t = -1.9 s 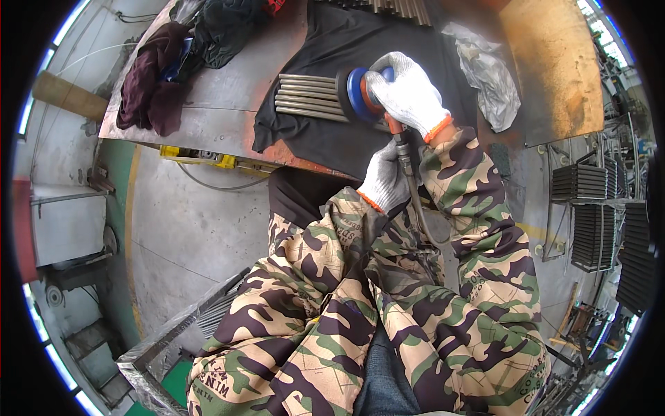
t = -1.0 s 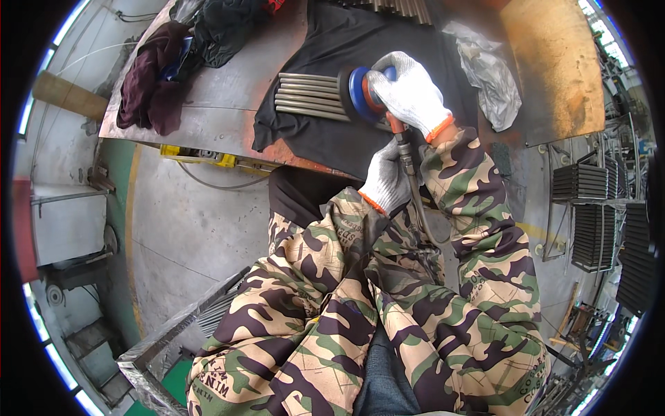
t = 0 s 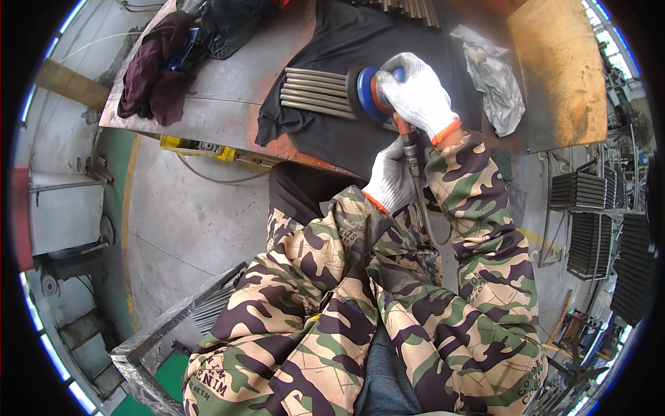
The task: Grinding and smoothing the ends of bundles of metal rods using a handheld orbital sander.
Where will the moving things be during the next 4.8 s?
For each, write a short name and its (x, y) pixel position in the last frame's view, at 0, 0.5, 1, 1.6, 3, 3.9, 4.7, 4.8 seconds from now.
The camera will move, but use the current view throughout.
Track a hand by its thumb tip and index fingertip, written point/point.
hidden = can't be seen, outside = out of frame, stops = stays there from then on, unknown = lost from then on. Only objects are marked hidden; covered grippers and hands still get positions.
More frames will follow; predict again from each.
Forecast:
blue and orange orbital sander: (377, 93) (381, 91) (378, 92) (378, 92) (381, 92) (459, 108) (428, 123) (437, 118)
bundle of metal rods: (329, 94) (329, 94) (329, 94) (329, 94) (329, 94) (354, 108) (366, 104) (382, 102)
left hand: (402, 133)/(419, 132) (409, 134)/(425, 130) (406, 132)/(420, 132) (407, 134)/(420, 133) (402, 139)/(419, 139) (396, 133)/(391, 88) (357, 105)/(344, 64) (351, 104)/(336, 65)
right hand: (377, 74)/(383, 69) (384, 74)/(392, 67) (380, 74)/(388, 67) (384, 76)/(389, 69) (390, 73)/(396, 69) (465, 92)/(469, 89) (424, 101)/(429, 93) (412, 98)/(418, 91)

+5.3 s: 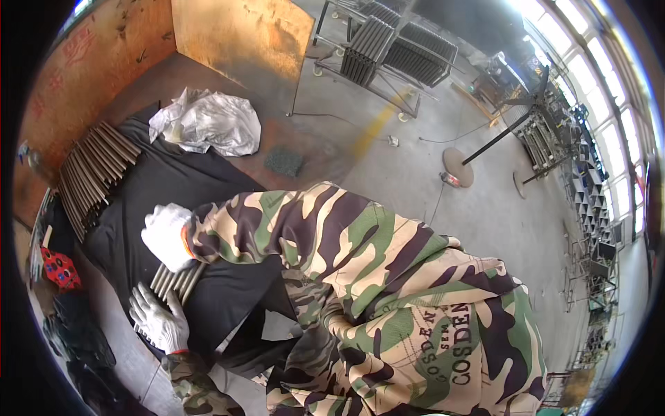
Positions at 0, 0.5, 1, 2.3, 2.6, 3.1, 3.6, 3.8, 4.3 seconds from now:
blue and orange orbital sander: (169, 245) (185, 248) (174, 254) (176, 272) (174, 273) (178, 265) (188, 241) (188, 231) (189, 228)
bundle of metal rods: (175, 281) (182, 273) (174, 285) (170, 286) (170, 283) (173, 279) (179, 267) stops
left hand: (163, 295)/(136, 285) (162, 302)/(137, 292) (156, 303)/(133, 298) (151, 293)/(131, 291) (149, 290)/(129, 289) (147, 289)/(127, 289) (145, 291)/(126, 291) stops
right hand: (172, 256)/(163, 243) (174, 240)/(173, 233) (156, 258)/(154, 243) (157, 269)/(150, 256) (153, 269)/(149, 256) (156, 255)/(154, 242) (171, 233)/(170, 221) (170, 225)/(169, 213) (172, 221)/(171, 209)

